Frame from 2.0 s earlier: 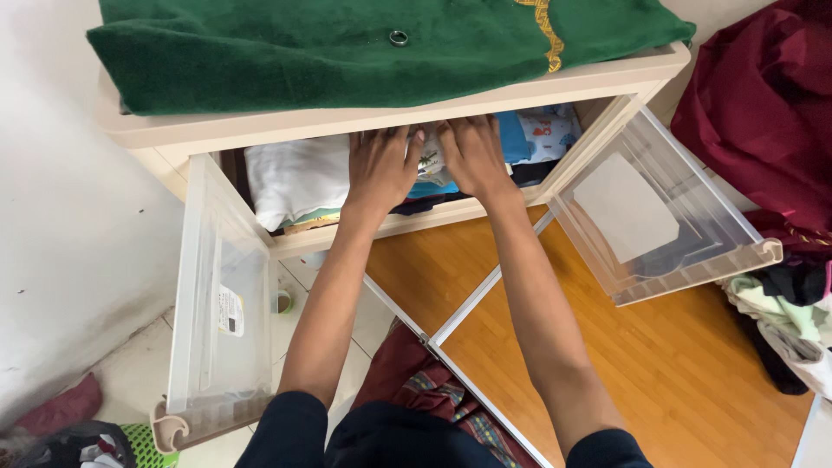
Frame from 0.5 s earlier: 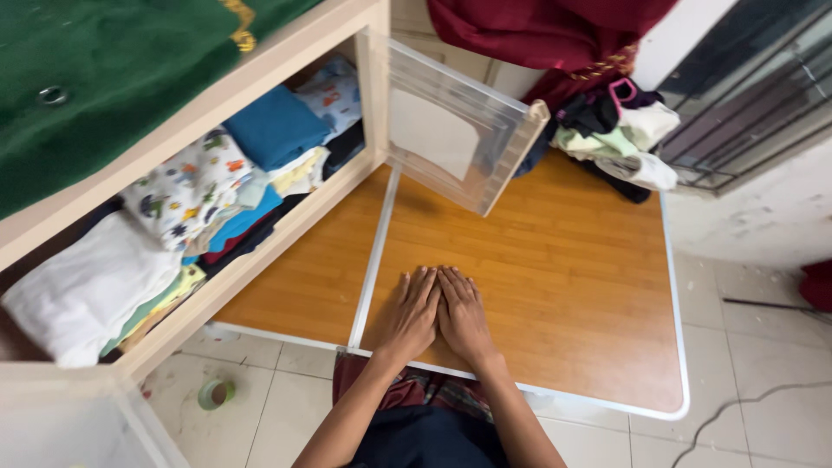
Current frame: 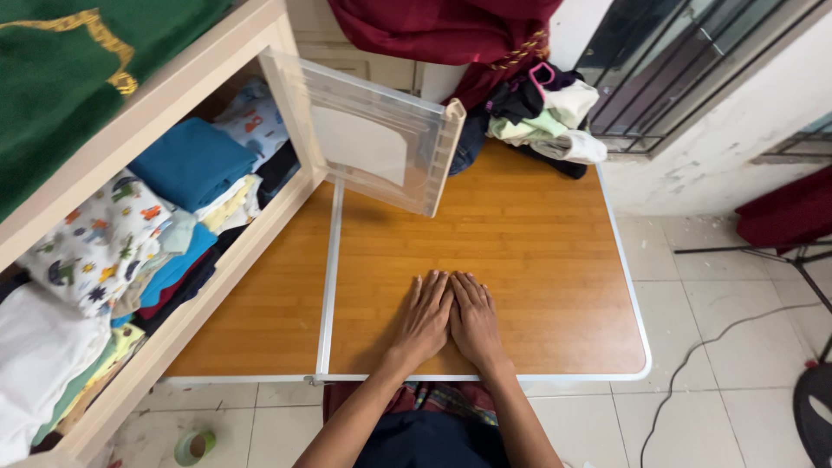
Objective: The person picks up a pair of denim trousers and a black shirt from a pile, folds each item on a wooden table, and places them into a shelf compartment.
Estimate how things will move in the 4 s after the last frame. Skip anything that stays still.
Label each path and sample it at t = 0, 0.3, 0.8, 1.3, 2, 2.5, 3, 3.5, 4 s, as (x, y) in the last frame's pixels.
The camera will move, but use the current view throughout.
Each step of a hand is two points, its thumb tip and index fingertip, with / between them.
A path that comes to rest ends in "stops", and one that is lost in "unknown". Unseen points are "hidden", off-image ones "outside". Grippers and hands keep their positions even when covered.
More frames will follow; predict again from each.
blue denim trousers: (467, 143) (467, 143) (467, 143) (467, 143) (465, 183) (449, 238) (450, 263) (449, 293) (392, 290)
left hand: (441, 312)/(449, 282) (451, 309)/(460, 279) (462, 253)/(460, 229) (456, 200)/(456, 173) (458, 226)/(459, 218) (439, 279)/(411, 260) (433, 283)/(396, 255) (423, 290)/(422, 284) (481, 330)/(479, 291)
right hand: (454, 301)/(455, 276) (463, 296)/(465, 272) (478, 255)/(479, 234) (468, 203)/(469, 186) (465, 223)/(477, 187) (449, 265)/(453, 244) (464, 277)/(466, 265) (463, 284)/(471, 260) (489, 276)/(450, 265)

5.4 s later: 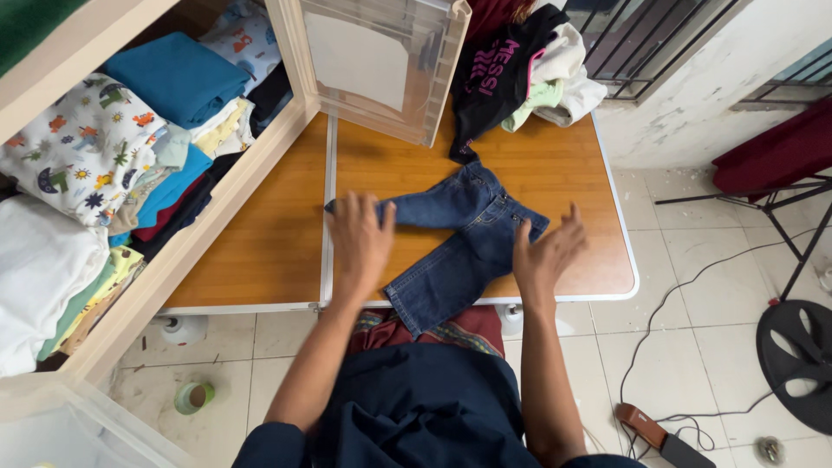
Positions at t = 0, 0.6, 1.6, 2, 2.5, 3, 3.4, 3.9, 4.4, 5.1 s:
blue denim trousers: (462, 234) (450, 232) (445, 233) (445, 233) (445, 233) (445, 233) (444, 229) (447, 230) (443, 209) (452, 200)
left hand: (392, 204)/(373, 204) (380, 241)/(369, 244) (401, 232)/(383, 204) (398, 230)/(380, 206) (399, 228)/(376, 196) (395, 226)/(372, 195) (407, 257)/(389, 247) (405, 299)/(402, 285) (390, 210)/(386, 208) (386, 166)/(382, 167)
right hand: (527, 223)/(571, 207) (477, 209)/(481, 197) (490, 215)/(507, 196) (487, 214)/(507, 194) (491, 213)/(511, 194) (495, 214)/(515, 195) (502, 237)/(503, 218) (491, 289)/(506, 250) (537, 257)/(540, 248) (543, 202)/(564, 181)

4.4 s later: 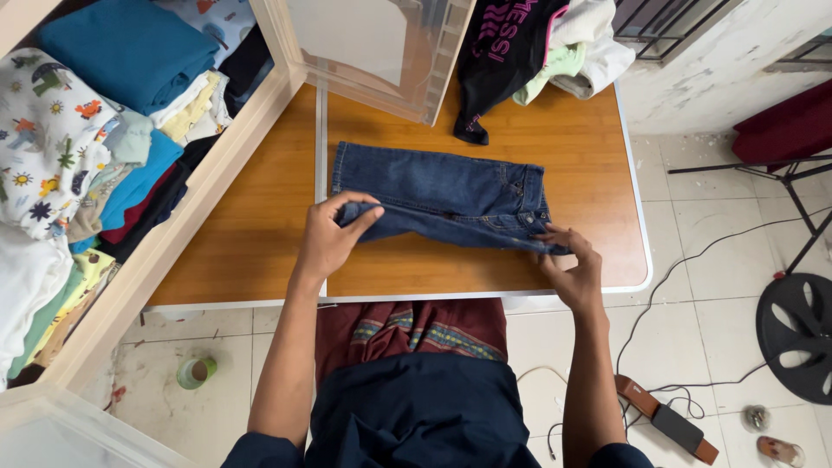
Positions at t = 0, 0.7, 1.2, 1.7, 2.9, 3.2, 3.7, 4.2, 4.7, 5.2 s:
blue denim trousers: (442, 202) (452, 191) (447, 185) (443, 181) (443, 186) (443, 186) (443, 186) (441, 194) (437, 231) (436, 228)
left hand: (382, 210)/(378, 206) (377, 157)/(373, 157) (372, 143)/(366, 146) (368, 137)/(360, 141) (436, 190)/(438, 171) (436, 194)/(432, 160) (418, 187)/(399, 147) (412, 199)/(391, 159) (401, 238)/(380, 209) (417, 245)/(396, 205)
right hand: (543, 254)/(546, 246) (553, 197)/(577, 173) (542, 162)/(555, 144) (527, 159)/(535, 152) (448, 186)/(448, 161) (446, 194)/(461, 161) (475, 194)/(502, 160) (471, 202)/(498, 166) (461, 221)/(464, 191) (429, 230)/(443, 183)

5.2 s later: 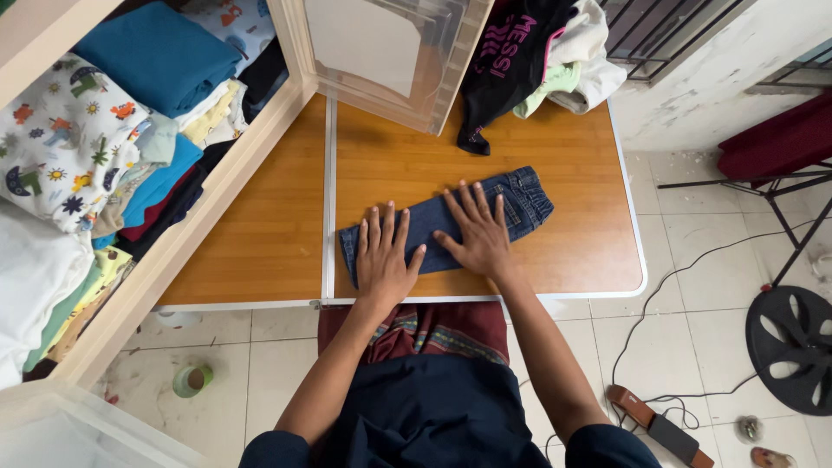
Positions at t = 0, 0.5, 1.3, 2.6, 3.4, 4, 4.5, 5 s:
blue denim trousers: (439, 231) (439, 231) (441, 235) (457, 230) (459, 228) (458, 223) stops
left hand: (424, 248)/(404, 210) (418, 251)/(397, 215) (377, 226)/(361, 235) (385, 216)/(380, 209) (428, 225)/(424, 207) (444, 254)/(431, 221) (445, 253)/(425, 217) (447, 258)/(425, 212)
right hand: (436, 234)/(449, 190) (490, 200)/(506, 167) (485, 191)/(491, 181) (415, 249)/(420, 211) (450, 229)/(457, 210) (455, 235)/(463, 215) (453, 231)/(464, 207) (415, 248)/(421, 210)

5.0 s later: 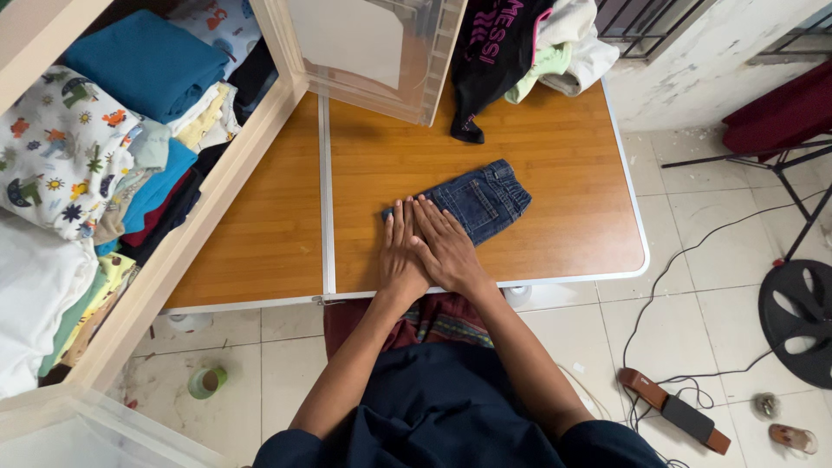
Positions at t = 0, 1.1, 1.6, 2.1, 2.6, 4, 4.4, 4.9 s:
blue denim trousers: (462, 211) (452, 214) (446, 210) (445, 211) (447, 214) (444, 199) stops
left hand: (446, 247)/(422, 203) (405, 283)/(407, 230) (393, 274)/(412, 250) (428, 267)/(428, 255) (448, 239)/(442, 215) (423, 168)/(410, 192) (433, 186)/(426, 175) (451, 219)/(442, 174)
right hand: (413, 239)/(418, 201) (440, 241)/(440, 202) (458, 245)/(437, 215) (458, 295)/(460, 242) (472, 238)/(470, 232) (469, 179)/(484, 185) (476, 186)/(495, 174) (432, 205)/(443, 173)

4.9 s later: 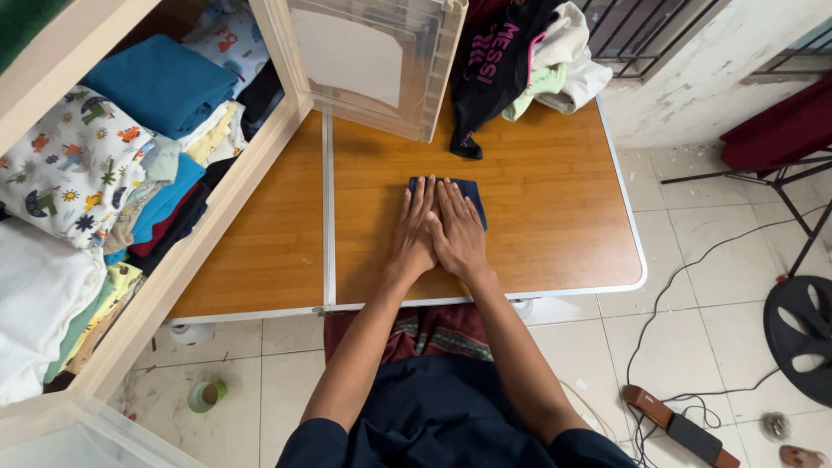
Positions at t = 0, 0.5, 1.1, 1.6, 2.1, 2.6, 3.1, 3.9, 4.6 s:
blue denim trousers: (447, 205) (447, 205) (443, 210) (443, 222) (410, 217) (354, 218) (305, 229) (193, 284) (121, 138)
left hand: (450, 229)/(441, 184) (444, 206)/(415, 177) (432, 197)/(403, 188) (429, 196)/(418, 214) (384, 189)/(383, 203) (320, 194)/(324, 203) (264, 211)/(275, 219) (157, 290)/(159, 288) (109, 168)/(55, 163)
right hand: (431, 215)/(442, 183) (447, 203)/(460, 181) (451, 204)/(489, 187) (448, 207)/(455, 212) (421, 196)/(425, 193) (364, 192)/(371, 196) (320, 200)/(322, 200) (224, 243)/(215, 236) (195, 106)/(168, 96)

